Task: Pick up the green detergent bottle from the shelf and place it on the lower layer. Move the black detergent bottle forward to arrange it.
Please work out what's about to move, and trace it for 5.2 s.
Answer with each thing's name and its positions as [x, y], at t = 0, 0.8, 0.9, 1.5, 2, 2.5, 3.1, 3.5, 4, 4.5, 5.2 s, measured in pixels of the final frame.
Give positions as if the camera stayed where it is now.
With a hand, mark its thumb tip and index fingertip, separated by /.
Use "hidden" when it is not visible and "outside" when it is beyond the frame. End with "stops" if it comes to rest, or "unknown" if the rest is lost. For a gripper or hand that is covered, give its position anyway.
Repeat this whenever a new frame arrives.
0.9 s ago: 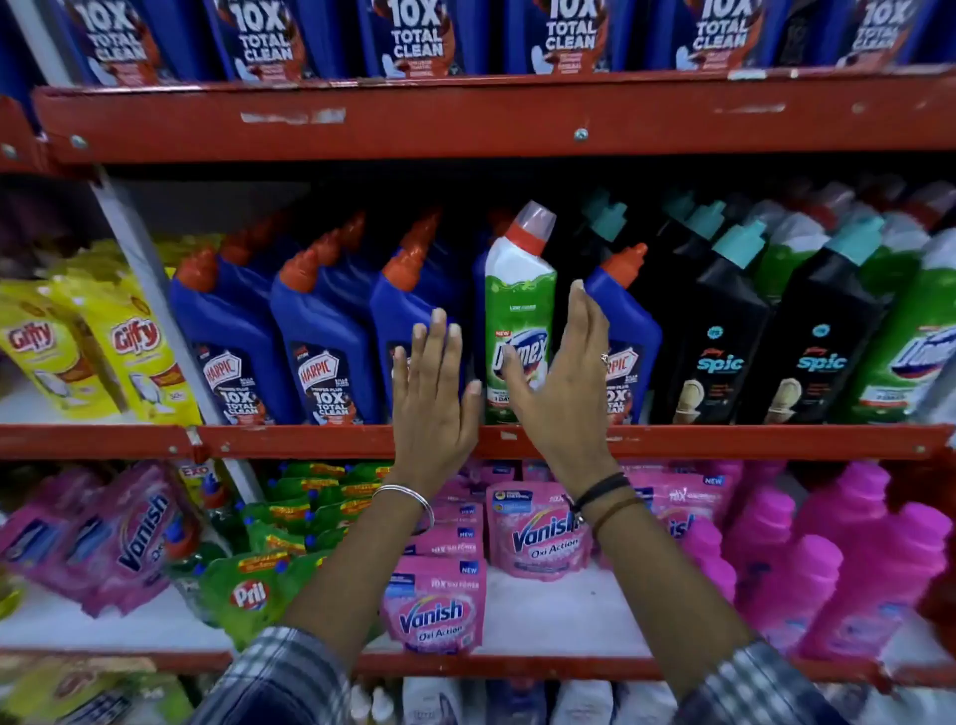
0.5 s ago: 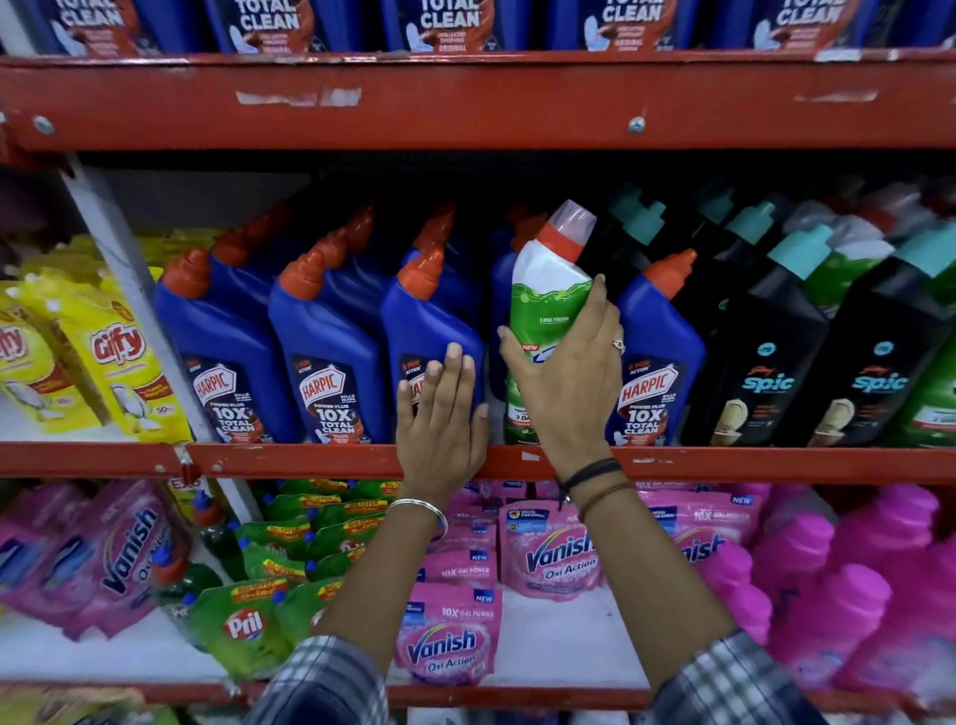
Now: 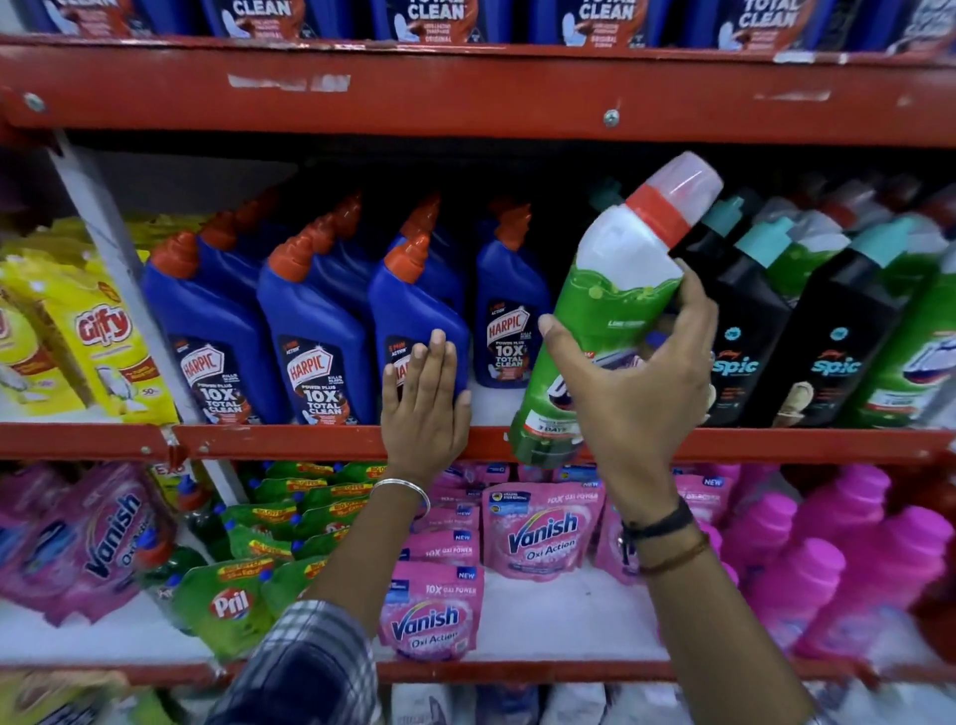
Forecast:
green Domex bottle: [609, 311] [575, 558] [573, 566] [566, 582] stops
blue Harpic bottle: [627, 340] [627, 340] [627, 340] [627, 340] [624, 339] [547, 327] [521, 335] stops
black Spic bottle: [829, 332] [829, 332] [829, 332] [829, 332] [829, 332] [829, 332] [829, 332] [829, 332] [829, 332] [863, 351] [675, 310]
right hand: [552, 312]/[674, 264] [544, 567]/[604, 529] [540, 571]/[599, 535] [565, 520]/[623, 508] [565, 382]/[665, 364] [491, 364]/[589, 334] [473, 376]/[570, 340] [604, 389]/[667, 360] [779, 366]/[880, 352] [786, 365]/[906, 354] [609, 341]/[720, 310]

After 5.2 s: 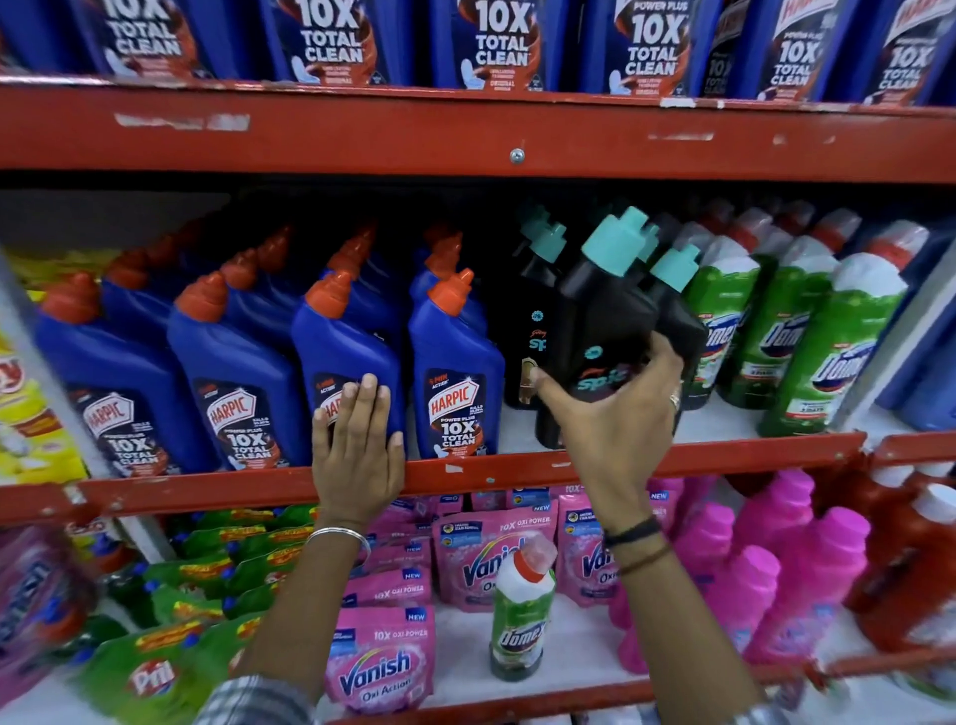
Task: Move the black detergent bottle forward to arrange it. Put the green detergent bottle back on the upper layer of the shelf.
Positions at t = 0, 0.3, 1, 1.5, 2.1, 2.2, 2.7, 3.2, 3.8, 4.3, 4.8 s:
green Domex bottle: [523, 608] [523, 608] [523, 608] [523, 599] [553, 575] [577, 553] [791, 358] [769, 320] [764, 338] [775, 337] [775, 337]
black Spic bottle: [597, 335] [562, 352] stops
left hand: [393, 426]/[375, 380] [393, 426]/[377, 381] [394, 426]/[377, 382] [393, 425]/[376, 383] [393, 425]/[375, 383] [392, 425]/[373, 382] [392, 425]/[373, 381] [393, 426]/[376, 382] [393, 426]/[376, 382] [394, 421]/[370, 375] [467, 304]/[440, 280]
right hand: [537, 368]/[640, 333] [510, 377]/[611, 346] [519, 408]/[601, 384] [479, 635]/[546, 591] [515, 612]/[561, 582] [537, 594]/[583, 559] [709, 395]/[795, 371] [718, 346]/[798, 320] [714, 359]/[783, 344] [727, 350]/[793, 335] [534, 292]/[558, 283]

